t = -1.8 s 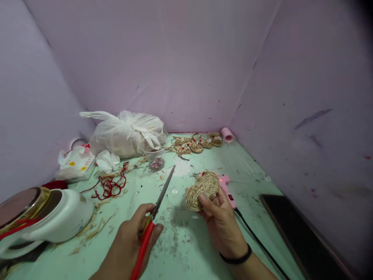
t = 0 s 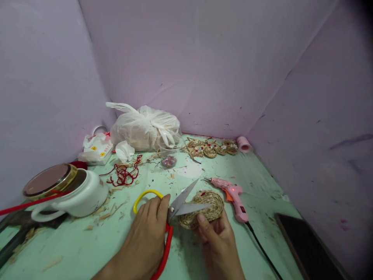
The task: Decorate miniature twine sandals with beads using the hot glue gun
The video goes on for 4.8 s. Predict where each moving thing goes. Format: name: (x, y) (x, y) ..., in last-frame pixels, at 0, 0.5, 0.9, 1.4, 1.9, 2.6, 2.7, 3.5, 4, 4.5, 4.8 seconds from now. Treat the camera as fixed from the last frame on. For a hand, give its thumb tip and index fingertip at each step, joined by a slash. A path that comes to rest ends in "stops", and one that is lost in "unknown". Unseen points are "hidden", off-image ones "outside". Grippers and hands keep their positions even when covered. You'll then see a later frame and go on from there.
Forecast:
red and yellow handled scissors: (171, 212) (173, 213) (174, 215) (174, 215) (168, 208) (169, 210) (170, 211) (162, 207) (139, 192) stops
beaded miniature twine sandal: (202, 210) (199, 215) (197, 222) (198, 220) (194, 215) (189, 220) (189, 221) (187, 219) (184, 213) (179, 220) (181, 220)
left hand: (157, 221)/(169, 198) (157, 226)/(170, 199) (156, 222)/(170, 198) (156, 225)/(170, 200) (162, 220)/(175, 204) (157, 224)/(168, 196) (156, 225)/(169, 196) (154, 216)/(163, 201) (136, 196)/(135, 186) (167, 213)/(175, 210) (175, 205)/(178, 208)
right hand: (200, 214)/(205, 195) (193, 222)/(199, 205) (188, 222)/(194, 209) (189, 223)/(195, 206) (192, 221)/(196, 202) (185, 228)/(183, 215) (185, 228)/(184, 216) (188, 223)/(188, 204) (196, 231)/(181, 221) (201, 204)/(196, 198) (192, 204)/(189, 206)

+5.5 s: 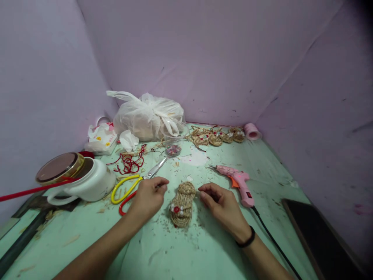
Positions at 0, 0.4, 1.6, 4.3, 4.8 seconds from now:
beaded miniature twine sandal: (183, 205) (184, 209) (191, 208) (247, 148) (247, 148)
left hand: (168, 185)/(171, 184) (173, 216)/(177, 196) (177, 208)/(174, 196) unknown
right hand: (202, 192)/(199, 194) (197, 191)/(192, 190) (206, 216)/(213, 218) unknown

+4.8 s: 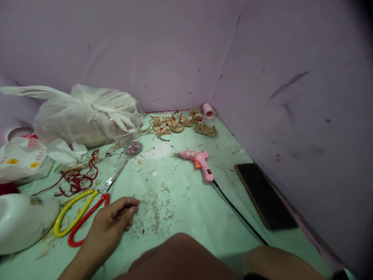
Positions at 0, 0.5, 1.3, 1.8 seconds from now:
left hand: (138, 209)/(138, 206) (131, 206)/(133, 205) (104, 198)/(103, 196) (103, 198)/(104, 190)

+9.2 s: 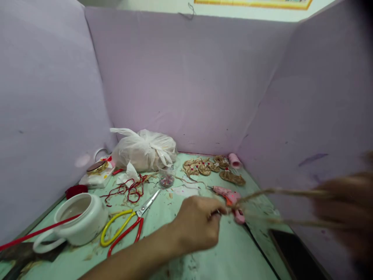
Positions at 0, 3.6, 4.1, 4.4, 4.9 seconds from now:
braided twine length: (262, 194) hidden hidden hidden (255, 135)
clear plastic cup of beads: (167, 179) hidden hidden (111, 167) (121, 171)

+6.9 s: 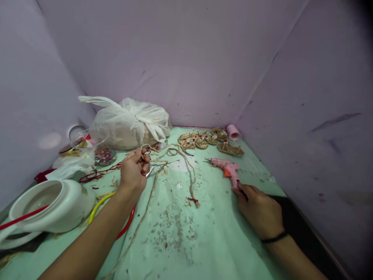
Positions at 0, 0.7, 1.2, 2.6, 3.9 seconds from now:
pink hot glue gun: (230, 169) (243, 168) (246, 166) stops
braided twine length: (153, 152) (159, 153) (184, 203) (188, 202) (188, 154)
beaded miniature twine sandal: (187, 142) (187, 142) (187, 142) (185, 129) (193, 128)
left hand: (143, 150)/(144, 152) (154, 149)/(155, 154) (173, 205)/(171, 212) (175, 210)/(173, 209) (178, 151)/(176, 154)
right hand: (237, 189)/(238, 186) (239, 179)/(244, 172) (190, 195)/(201, 211) (188, 132)/(189, 127) (190, 162)/(190, 162)

